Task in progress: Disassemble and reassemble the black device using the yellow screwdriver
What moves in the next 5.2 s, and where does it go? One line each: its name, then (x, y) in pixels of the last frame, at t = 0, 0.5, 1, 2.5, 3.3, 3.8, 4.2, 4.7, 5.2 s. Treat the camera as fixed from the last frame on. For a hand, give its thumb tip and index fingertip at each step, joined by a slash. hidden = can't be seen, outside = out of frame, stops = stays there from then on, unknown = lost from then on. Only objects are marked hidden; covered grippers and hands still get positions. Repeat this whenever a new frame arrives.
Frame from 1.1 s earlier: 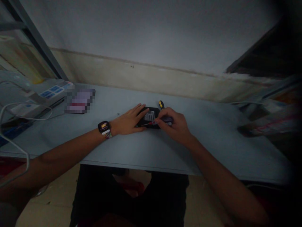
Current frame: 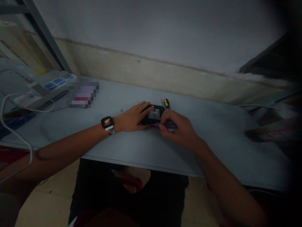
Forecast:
blue and red screwdriver: (167, 126) (166, 127) (151, 134) (150, 146) (154, 145) (157, 145) (162, 149) (162, 146) (175, 147)
left hand: (149, 127)/(153, 107) (150, 128)/(154, 107) (147, 126)/(153, 108) stops
right hand: (160, 125)/(163, 125) (160, 126)/(161, 127) (146, 133)/(145, 132) (148, 142)/(143, 132) (150, 141)/(146, 130) (153, 141)/(149, 129) (157, 143)/(152, 133) (158, 140)/(153, 130) (170, 142)/(164, 133)

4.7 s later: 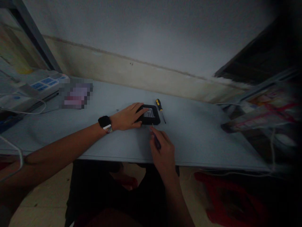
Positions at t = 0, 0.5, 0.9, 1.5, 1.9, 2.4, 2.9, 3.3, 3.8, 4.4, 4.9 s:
blue and red screwdriver: (156, 141) (167, 141) (169, 141) (177, 140) (173, 136) (172, 130) (173, 132) (172, 133) (168, 125) (174, 123) (173, 121)
right hand: (153, 136)/(148, 127) (163, 137)/(158, 130) (163, 136)/(157, 129) (170, 136)/(163, 132) (168, 136)/(164, 126) (168, 129)/(163, 124) (169, 131)/(165, 127) (169, 131)/(164, 126) (165, 123)/(160, 119) (171, 123)/(166, 120) (170, 121)/(165, 119)

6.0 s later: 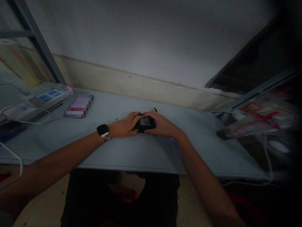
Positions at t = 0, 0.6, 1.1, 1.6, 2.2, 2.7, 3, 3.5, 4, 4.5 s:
black device cover with label: (145, 122) (147, 121) (147, 118) (148, 113) (153, 116) (141, 122) (141, 122) (139, 117) stops
black device body with green circuit board: (144, 126) (144, 128) (144, 128) (143, 127) (141, 143) (139, 146) (137, 145) (137, 140) (138, 136) (138, 137)
yellow and black screwdriver: (155, 110) (155, 110) (155, 110) (155, 110) (155, 110) (155, 110) hidden hidden hidden (160, 115)
left hand: (138, 130)/(144, 118) (137, 132)/(144, 118) (137, 132)/(144, 115) (138, 133)/(143, 110) (131, 152)/(143, 137) (130, 159)/(142, 143) (133, 157)/(141, 143) (135, 154)/(140, 140) (137, 150)/(141, 136) (134, 150)/(137, 135)
right hand: (145, 131)/(142, 118) (146, 129)/(142, 118) (148, 123)/(145, 117) (155, 110)/(151, 111) (159, 104)/(157, 108) (144, 113)/(141, 115) (142, 112)/(139, 114) (135, 110)/(135, 105) unknown

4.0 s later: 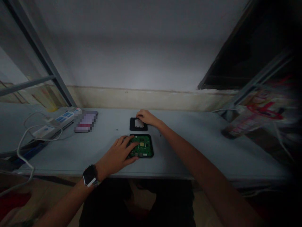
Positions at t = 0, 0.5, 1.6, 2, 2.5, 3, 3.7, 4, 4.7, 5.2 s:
left hand: (138, 157)/(140, 144) (134, 157)/(136, 142) (134, 156)/(135, 140) (132, 143)/(135, 134) (117, 116)/(120, 116) (119, 117)/(121, 114) (119, 118)/(121, 114) (119, 117)/(121, 114) (119, 118)/(122, 115) (124, 123)/(128, 122)

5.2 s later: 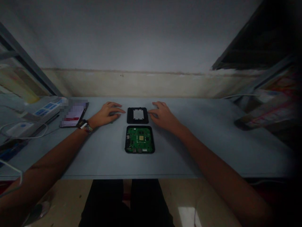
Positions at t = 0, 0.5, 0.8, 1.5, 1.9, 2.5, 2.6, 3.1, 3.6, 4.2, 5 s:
black device cover with label: (138, 115) (138, 115) (139, 114) (136, 110) (139, 108) (143, 118) (143, 120) (140, 136) (139, 138) (139, 138) (136, 138)
left hand: (120, 114)/(124, 113) (122, 118)/(127, 114) (125, 116)/(128, 116) (127, 114)/(128, 107) (128, 113)/(126, 106) (129, 117)/(133, 114) (129, 117)/(134, 115) (116, 116)/(129, 115) (121, 118)/(130, 118) stops
right hand: (151, 114)/(147, 112) (150, 115)/(147, 113) (149, 115)/(147, 112) (149, 111)/(143, 110) (157, 98)/(150, 106) (153, 120)/(138, 117) (153, 125)/(136, 117) (142, 151)/(132, 128) (141, 151)/(131, 132) (141, 153)/(131, 131) (132, 149)/(120, 143)

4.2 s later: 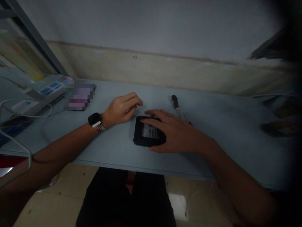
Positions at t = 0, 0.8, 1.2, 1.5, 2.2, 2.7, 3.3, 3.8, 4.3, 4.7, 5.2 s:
yellow and black screwdriver: (176, 105) (176, 105) (176, 105) (176, 105) (177, 104) (177, 99) (176, 103) (175, 103) (174, 103) (173, 103) (173, 97)
small screw: hidden hidden hidden hidden (120, 110) (120, 110) (120, 110) (121, 110) (127, 112) (134, 115) (147, 120)
left hand: (133, 107)/(142, 107) (131, 105)/(141, 105) (131, 105)/(141, 105) (140, 110)/(148, 109) (154, 148)/(169, 138) (154, 147)/(169, 135) (115, 109)/(115, 109) (117, 113)/(117, 113) (118, 113)/(119, 114) (124, 120)/(122, 119) (143, 121)/(135, 117)
right hand: (150, 146)/(142, 122) (141, 142)/(128, 133) (142, 142)/(128, 133) (151, 122)/(140, 118) (174, 99)/(175, 99) (174, 99)/(173, 93) (174, 97)/(169, 90) (173, 97)/(168, 90) (173, 96)/(168, 91) (172, 97)/(169, 90) (177, 92)/(181, 87)

